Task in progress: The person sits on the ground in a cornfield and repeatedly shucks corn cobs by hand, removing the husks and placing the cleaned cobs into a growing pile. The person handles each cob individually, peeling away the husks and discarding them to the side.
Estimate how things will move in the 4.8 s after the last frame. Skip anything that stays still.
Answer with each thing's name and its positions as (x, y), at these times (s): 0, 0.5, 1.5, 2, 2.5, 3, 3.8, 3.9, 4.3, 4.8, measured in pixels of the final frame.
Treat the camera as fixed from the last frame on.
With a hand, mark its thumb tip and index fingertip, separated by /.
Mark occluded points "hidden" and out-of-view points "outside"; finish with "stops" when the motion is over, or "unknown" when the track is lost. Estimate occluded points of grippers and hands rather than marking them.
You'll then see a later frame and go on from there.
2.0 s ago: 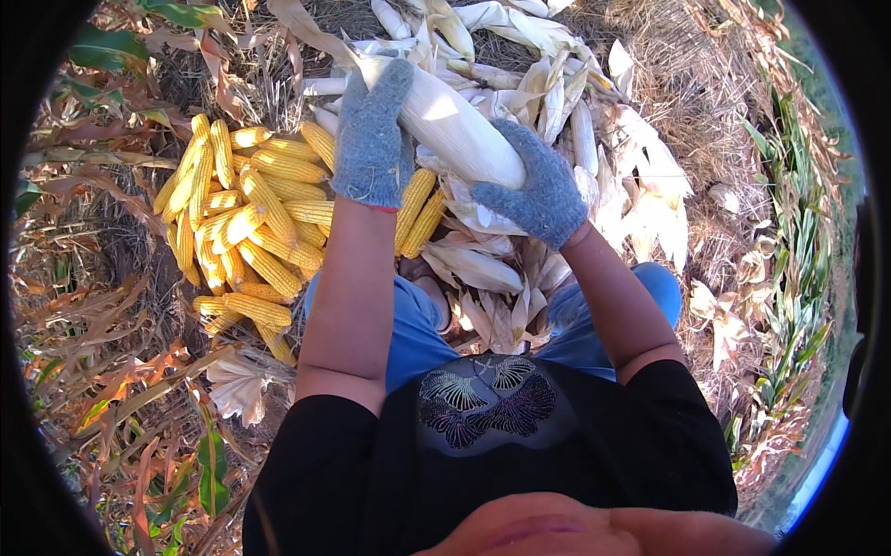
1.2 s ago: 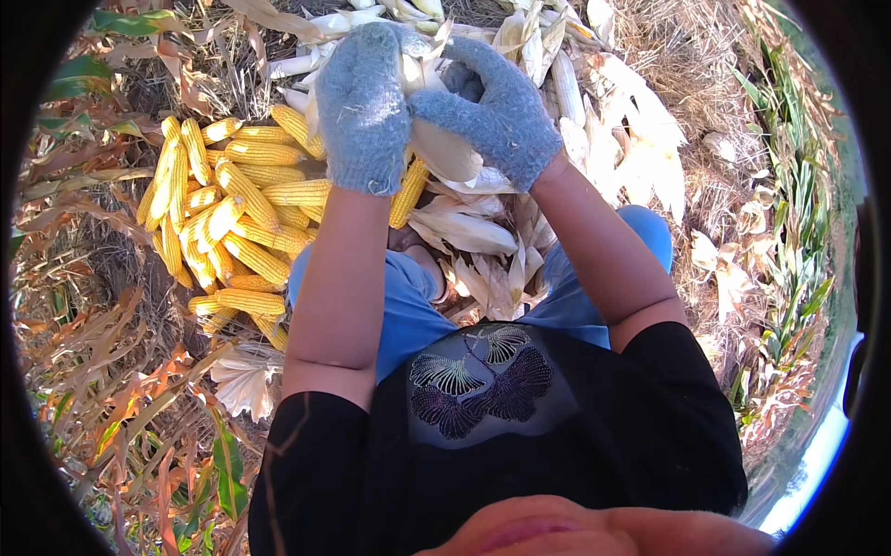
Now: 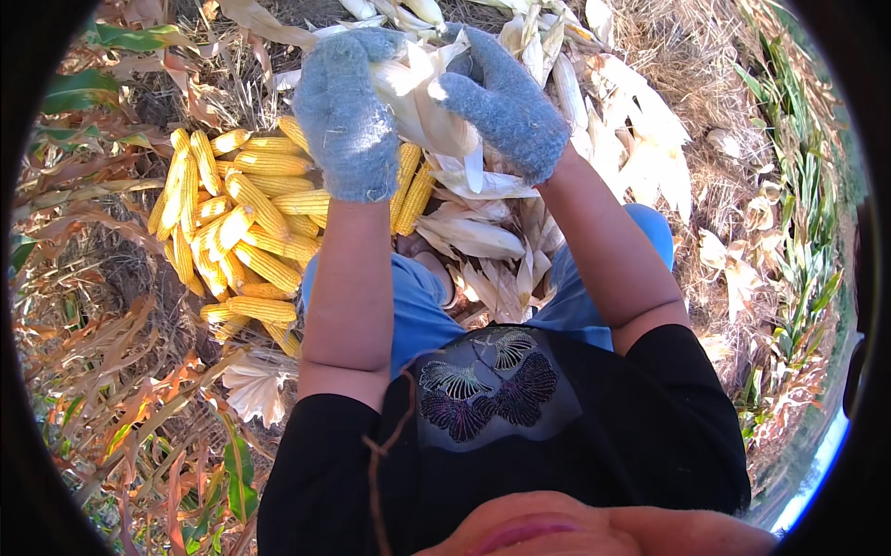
ear of corn with pale husk: (429, 111) (370, 100) (385, 73) (475, 70) (509, 106) (493, 114) (534, 156) (533, 165) (541, 174) (553, 181)
bunch of pale husk leaves: (434, 83) (479, 80) (584, 53) (608, 17) outside (599, 27) (647, 53) (662, 42) (685, 65) (680, 65)
left hand: (354, 54)/(377, 45) (223, 82)/(262, 60) (242, 94)/(262, 81) (466, 115)/(439, 52) (480, 149)/(469, 88) (461, 157)/(453, 97) (527, 172)/(557, 154) (511, 170)/(566, 156) (531, 179)/(561, 177) (555, 185)/(572, 192)
right hand: (435, 83)/(433, 56) (519, 50)/(519, 58) (442, 97)/(431, 71) (509, 53)/(491, 45) (582, 35)/(546, 28) (596, 26)/(573, 31) (640, 37)/(644, 58) (657, 31)/(664, 56) (685, 53)/(681, 63) (688, 49)/(685, 62)

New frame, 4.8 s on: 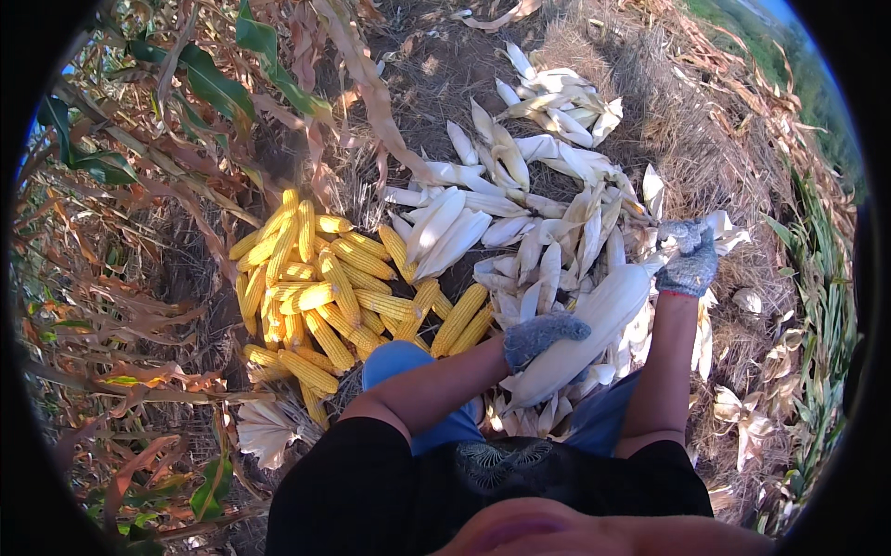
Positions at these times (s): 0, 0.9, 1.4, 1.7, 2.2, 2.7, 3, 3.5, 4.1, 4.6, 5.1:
ear of corn with pale husk: (585, 331) (578, 277) (565, 257) (533, 238) (548, 261) (532, 234) (495, 248) (506, 236) (502, 235) (495, 236) (498, 225)
bunch of pale husk leaves: (696, 236) (666, 209) (693, 217) (707, 238) hidden hidden hidden hidden hidden hidden hidden
left hand: (584, 331)/(597, 340) (572, 311)/(560, 275) (545, 270)/(545, 234) (516, 263)/(510, 232) (523, 253)/(548, 225) (477, 197)/(490, 184) (424, 185)/(460, 185) (420, 190)/(438, 182) (426, 186)/(444, 177) (422, 189)/(437, 182) (418, 178)/(434, 165)
right hand: (704, 221)/(700, 233) (659, 216)/(639, 224) (695, 216)/(689, 231) (731, 221)/(730, 246) (648, 238)/(642, 203) (556, 300)/(562, 243) (530, 312)/(541, 253) (546, 295)/(562, 246) (538, 291)/(558, 241) (532, 288)/(552, 238) (525, 290)/(545, 237)

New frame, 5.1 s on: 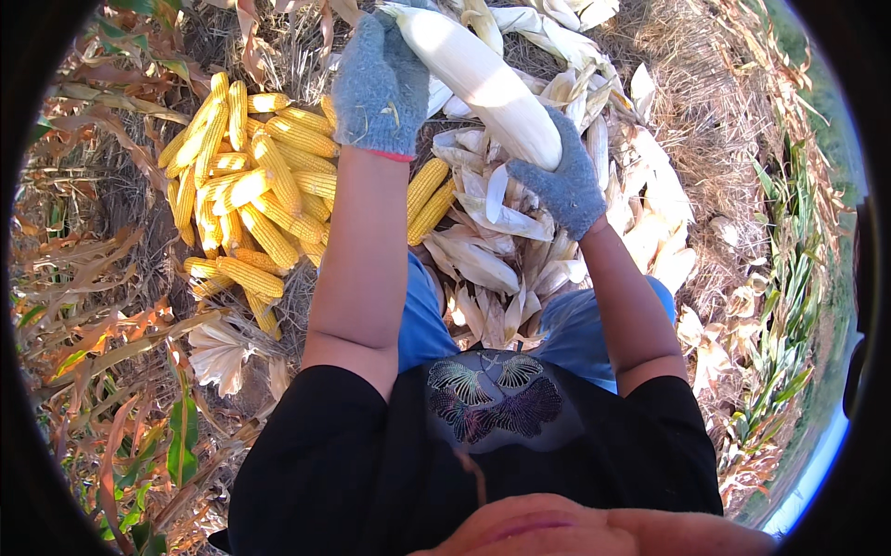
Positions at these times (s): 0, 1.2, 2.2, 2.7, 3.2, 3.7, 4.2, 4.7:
ear of corn with pale husk: (480, 83) (479, 103) (479, 118) (474, 119) (479, 123) (485, 125) stops
left hand: (372, 20)/(397, 4) (476, 51)/(474, 44) (482, 61)/(479, 52) (467, 58)/(480, 55) (469, 51)/(488, 52) unknown
right hand: (508, 170)/(537, 108) (516, 127)/(522, 114) (514, 118)/(518, 109) (503, 131)/(509, 117) (510, 119)/(519, 105) (513, 122)/(519, 120) (506, 124)/(515, 109) (521, 115)/(526, 116)

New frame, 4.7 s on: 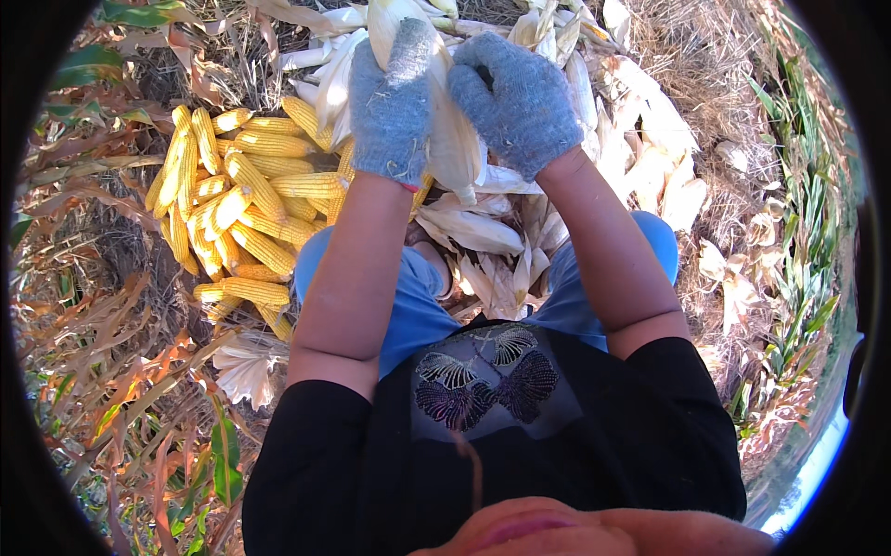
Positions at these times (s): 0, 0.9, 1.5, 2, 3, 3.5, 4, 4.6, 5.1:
ear of corn with pale husk: (433, 97) (405, 87) (407, 84) (405, 97) (418, 93) (442, 92) (409, 78) (406, 77) (407, 63)
left hand: (404, 33)/(410, 27) (346, 31)/(373, 22) (327, 30)/(349, 18) (322, 18)/(361, 11) (388, 30)/(389, 23) (445, 70)/(434, 33) (335, 22)/(375, 14) (318, 32)/(341, 24) (314, 39)/(325, 30)
right hand: (461, 72)/(470, 72) (421, 111)/(438, 75) (455, 86)/(464, 83) (448, 79)/(440, 61) (460, 66)/(460, 60) (477, 58)/(468, 35) (431, 138)/(430, 81) (441, 141)/(464, 72) (452, 119)/(473, 52)

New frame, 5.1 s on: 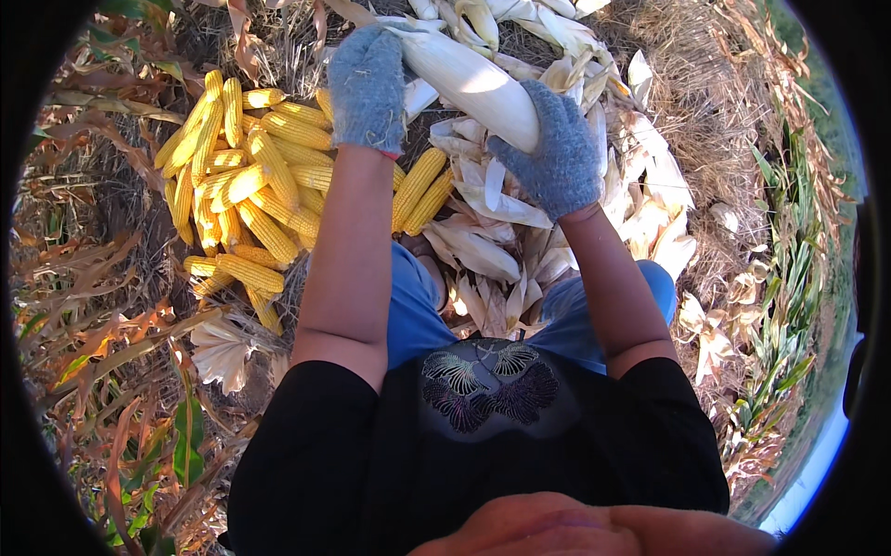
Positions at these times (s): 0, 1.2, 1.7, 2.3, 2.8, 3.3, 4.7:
ear of corn with pale husk: (469, 83) (527, 93) (594, 104) (584, 120) (529, 123) stops
left hand: (392, 38)/(403, 33) (443, 43)/(455, 31) (446, 61)/(453, 63) (476, 63)/(473, 45) (495, 56)/(516, 47) (461, 38)/(483, 32) (489, 52)/(496, 51)
right hand: (496, 142)/(528, 87) (489, 110)/(497, 92) (633, 94)/(607, 79) (599, 101)/(595, 89) (527, 120)/(535, 94) (525, 113)/(536, 89) (536, 111)/(548, 85)

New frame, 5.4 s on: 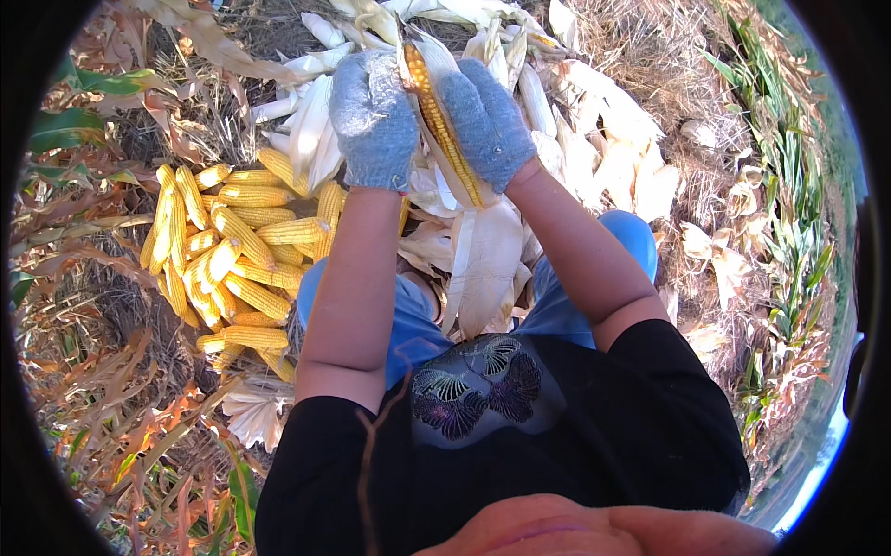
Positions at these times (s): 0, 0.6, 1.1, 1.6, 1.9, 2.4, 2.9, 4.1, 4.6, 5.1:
ear of corn with pale husk: (443, 122) (443, 126) (440, 130) (449, 127) (451, 128) (452, 123) (442, 129) (495, 60) (550, 73) (453, 138)
left hand: (381, 67)/(387, 67) (411, 84)/(406, 62) (376, 67)/(387, 66) (413, 71)/(406, 70) (412, 83)/(407, 70) (398, 87)/(399, 83) (412, 84)/(411, 67) (280, 89)/(278, 103) (304, 97)/(303, 88) (437, 73)/(427, 63)
right hand: (435, 106)/(443, 73) (437, 116)/(435, 87) (432, 124)/(430, 88) (447, 110)/(442, 81) (447, 113)/(438, 81) (444, 106)/(436, 73) (437, 118)/(433, 84) (526, 45)/(513, 36) (583, 38)/(569, 29) (430, 134)/(428, 79)

